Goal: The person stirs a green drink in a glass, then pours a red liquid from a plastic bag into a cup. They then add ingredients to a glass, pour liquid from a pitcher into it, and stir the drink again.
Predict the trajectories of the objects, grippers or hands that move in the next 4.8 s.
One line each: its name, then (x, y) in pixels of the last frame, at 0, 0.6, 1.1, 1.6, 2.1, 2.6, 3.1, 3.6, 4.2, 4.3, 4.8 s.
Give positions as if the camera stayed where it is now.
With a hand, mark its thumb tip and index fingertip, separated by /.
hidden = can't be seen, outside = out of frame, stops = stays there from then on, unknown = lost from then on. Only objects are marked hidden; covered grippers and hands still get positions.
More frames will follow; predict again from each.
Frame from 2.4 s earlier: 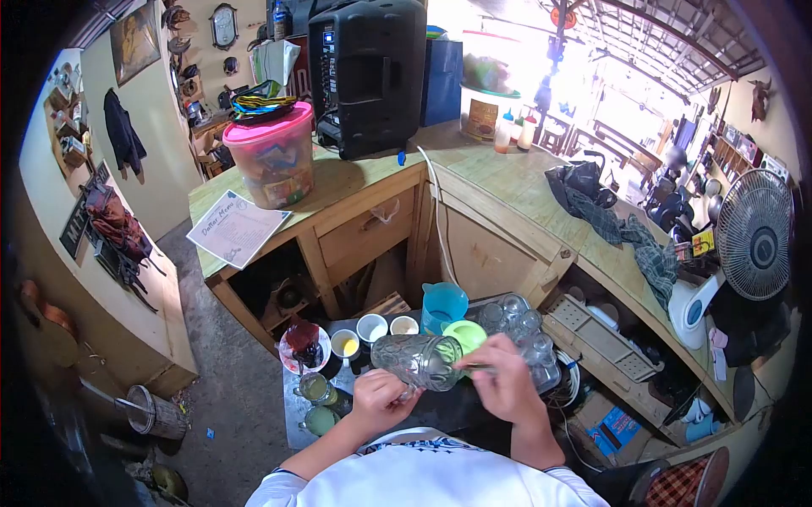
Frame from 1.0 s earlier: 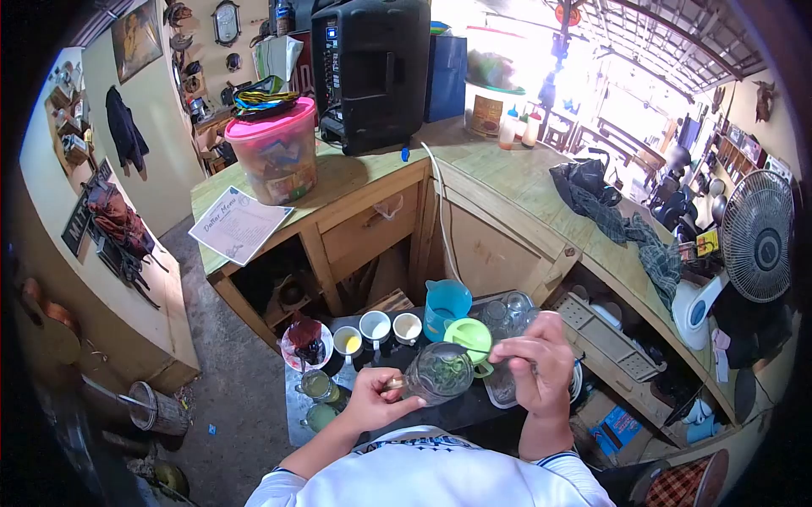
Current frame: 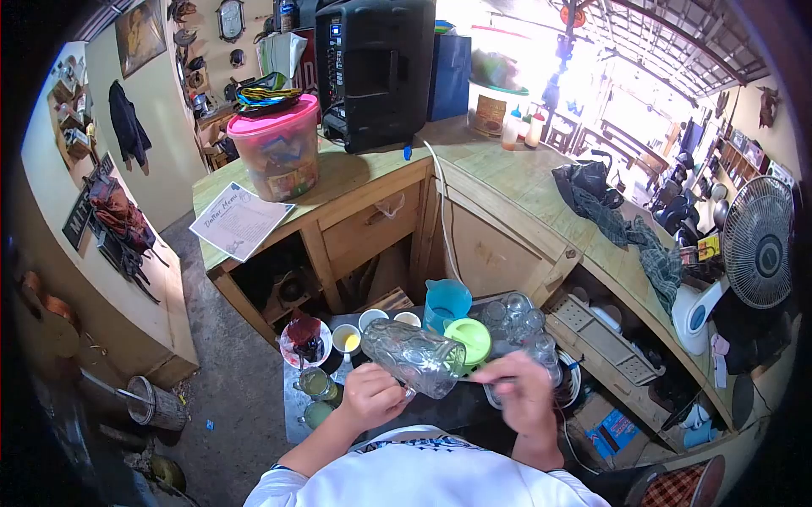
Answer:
clear glass mug: (414, 356) (412, 346) (402, 341) (415, 349) (408, 350) (416, 356) (429, 372) (430, 385) (436, 380) (431, 377) (426, 372)
metal spoon: (466, 378) (449, 363) (462, 352) (443, 367) (463, 367) (467, 364) (447, 369) (453, 374) (456, 366) (449, 364) (466, 364)
left hand: (412, 391)/(395, 397) (415, 381)/(408, 383) (407, 375)/(400, 380) (413, 383)/(402, 388) (409, 382)/(397, 387) (415, 384)/(390, 392) (417, 396)/(379, 394) (410, 403)/(369, 390) (413, 407)/(370, 396) (415, 405)/(372, 399) (419, 401)/(383, 401)
right hand: (494, 384)/(486, 375) (493, 360)/(464, 361) (502, 353)/(474, 346) (485, 362)/(459, 363) (504, 370)/(490, 376) (486, 371)/(487, 365) (465, 370)/(456, 364) (475, 365)/(466, 359) (468, 367)/(461, 354) (458, 372)/(451, 357) (480, 359)/(482, 349)

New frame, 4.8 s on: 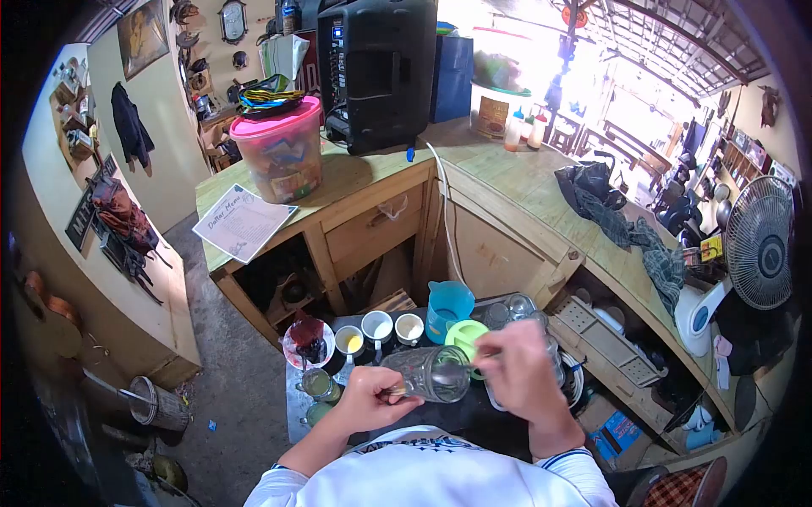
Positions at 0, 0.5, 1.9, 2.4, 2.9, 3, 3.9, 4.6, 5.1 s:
clear glass mug: (428, 374) (419, 363) (410, 351) (406, 358) (434, 381) (436, 387) (441, 395) (424, 366) (419, 363)
metal spoon: (467, 366) (480, 387) (450, 384) (481, 367) (465, 370) (479, 357) (491, 373) (463, 378) (479, 380)
left hand: (420, 403)/(385, 402) (415, 396)/(388, 402) (409, 386)/(397, 390) (409, 387)/(385, 397) (414, 401)/(378, 404) (412, 411)/(376, 403) (415, 416)/(376, 401) (419, 394)/(395, 401) (417, 395)/(393, 402)
right hand: (481, 361)/(483, 351) (498, 382)/(491, 362) (464, 397)/(456, 385) (512, 377)/(506, 362) (490, 361)/(479, 357) (515, 359)/(502, 352) (534, 378)/(515, 353) (503, 384)/(489, 376) (550, 356)/(510, 354)

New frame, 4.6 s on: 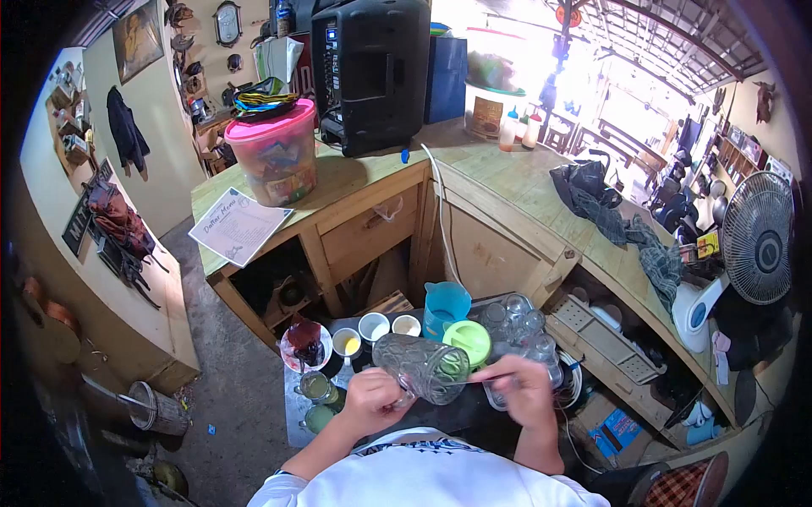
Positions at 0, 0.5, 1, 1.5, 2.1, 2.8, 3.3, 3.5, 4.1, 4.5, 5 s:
clear glass mug: (421, 368) (416, 364) (419, 363) (412, 364) (401, 358) (406, 358) (411, 358) (417, 362) (429, 373) (439, 388) (436, 386)
metal spoon: (461, 379) (477, 380) (450, 379) (477, 380) (464, 378) (458, 370) (464, 387) (450, 377) (445, 371) (470, 364) (449, 377)
left hand: (416, 396)/(393, 403) (415, 396)/(391, 404) (416, 394)/(398, 402) (413, 395)/(390, 404) (404, 388)/(382, 400) (406, 390)/(397, 395) (410, 390)/(399, 394) (415, 393)/(403, 399) (421, 401)/(383, 404) (421, 414)/(379, 404) (417, 412)/(373, 403)
right hand: (501, 384)/(486, 376) (547, 355)/(507, 354) (500, 371)/(463, 374) (550, 354)/(508, 353) (529, 358)/(482, 358) (516, 347)/(479, 345) (531, 394)/(489, 383) (469, 381)/(455, 379) (454, 378)/(447, 370) (483, 364)/(476, 350) (461, 374)/(462, 368)

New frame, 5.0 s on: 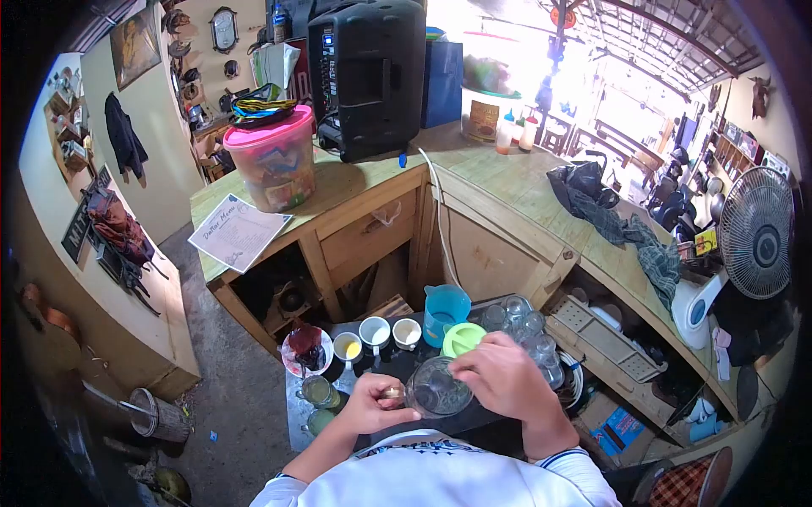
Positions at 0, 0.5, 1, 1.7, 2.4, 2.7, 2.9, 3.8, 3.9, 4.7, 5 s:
clear glass mug: (438, 388) (422, 373) (411, 357) (408, 352) (414, 359) (424, 372) (429, 385) (428, 392) (427, 387) (411, 361) (399, 349)
metal spoon: (450, 378) (447, 374) (466, 386) (440, 370) (473, 365) (469, 353) (448, 372) (443, 379) (470, 373) (491, 370) (469, 376)
left hand: (419, 414)/(375, 405) (414, 403)/(378, 405) (406, 390)/(382, 399) (405, 388)/(396, 392) (412, 390)/(385, 399) (413, 400)/(377, 402) (412, 411)/(372, 404) (406, 414)/(366, 397) (405, 412)/(363, 398) (407, 391)/(381, 396) (399, 384)/(386, 389)
right hand: (462, 375)/(463, 368) (471, 374)/(476, 366) (490, 387)/(483, 375) (483, 359)/(456, 360) (492, 370)/(488, 352) (479, 352)/(474, 336) (457, 372)/(451, 357) (464, 391)/(454, 372) (506, 379)/(494, 354) (510, 377)/(507, 344) (522, 366)/(499, 361)

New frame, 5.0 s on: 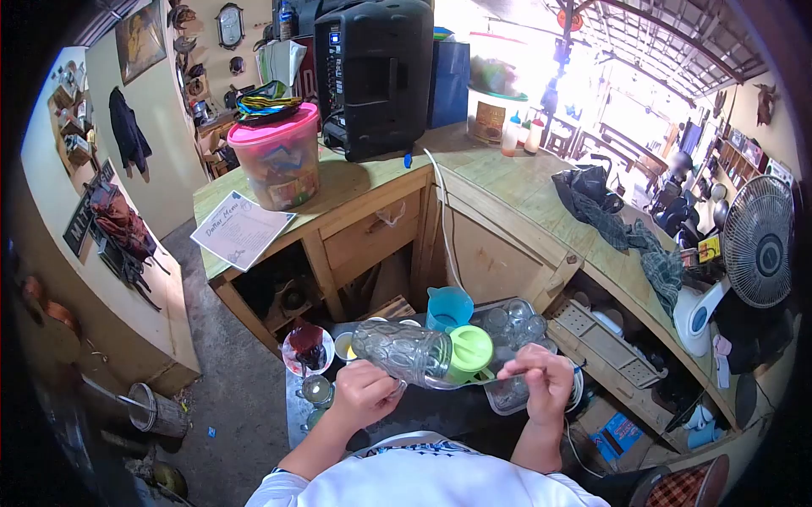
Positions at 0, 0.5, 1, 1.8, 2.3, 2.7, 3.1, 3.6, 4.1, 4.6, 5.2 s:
clear glass mug: (402, 352) (406, 350) (402, 349) (395, 356) (400, 353) (413, 361) (422, 379) (421, 399) (425, 400) (423, 401) (431, 399)
metal spoon: (472, 382) (444, 368) (433, 369) (465, 398) (435, 372) (454, 356) (429, 380) (460, 373) (437, 390) (427, 396) (437, 398)
left hand: (401, 387)/(387, 392) (408, 390)/(400, 390) (407, 387)/(400, 390) (399, 391)/(389, 396) (402, 384)/(383, 394) (409, 390)/(382, 400) (407, 405)/(368, 401) (393, 418)/(376, 400) (399, 419)/(363, 399) (397, 420)/(362, 399) (407, 423)/(363, 409)
right hand: (525, 373)/(502, 367) (496, 357)/(466, 357) (477, 366)/(448, 372) (483, 416)/(478, 404) (458, 387)/(458, 378) (480, 376)/(478, 368) (455, 377)/(446, 370) (476, 387)/(465, 382) (455, 394)/(449, 386) (454, 391)/(446, 384) (460, 397)/(451, 388)

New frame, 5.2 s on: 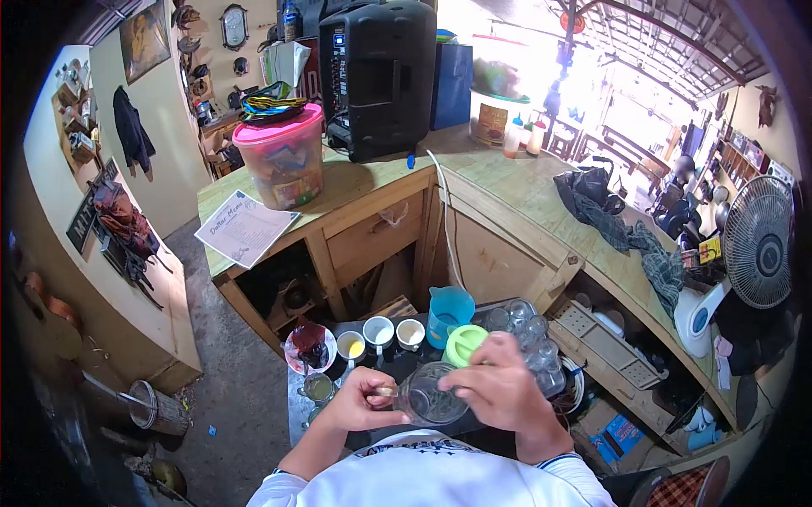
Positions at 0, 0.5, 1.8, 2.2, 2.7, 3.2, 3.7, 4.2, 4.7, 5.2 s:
clear glass mug: (433, 394) (426, 383) (411, 351) (409, 348) (406, 349) (412, 355) (426, 374) (427, 393) (427, 379) (420, 373)
metal spoon: (438, 392) (477, 380) (437, 368) (459, 367) (438, 365) (485, 345) (434, 370) (432, 379) (465, 353) (449, 364)
left hand: (408, 418)/(365, 404) (411, 410)/(371, 407) (411, 390)/(405, 390) (409, 385)/(396, 392) (407, 382)/(396, 387) (412, 386)/(384, 394) (411, 400)/(371, 393) (402, 409)/(368, 390) (408, 407)/(363, 396) (415, 403)/(379, 405)
right hand: (460, 391)/(452, 381) (493, 392)/(492, 374) (473, 363)/(448, 368) (504, 358)/(473, 359) (459, 376)/(457, 371) (509, 356)/(506, 349) (445, 368)/(443, 367) (447, 373)/(443, 367) (483, 358)/(477, 351) (469, 374)/(468, 363)

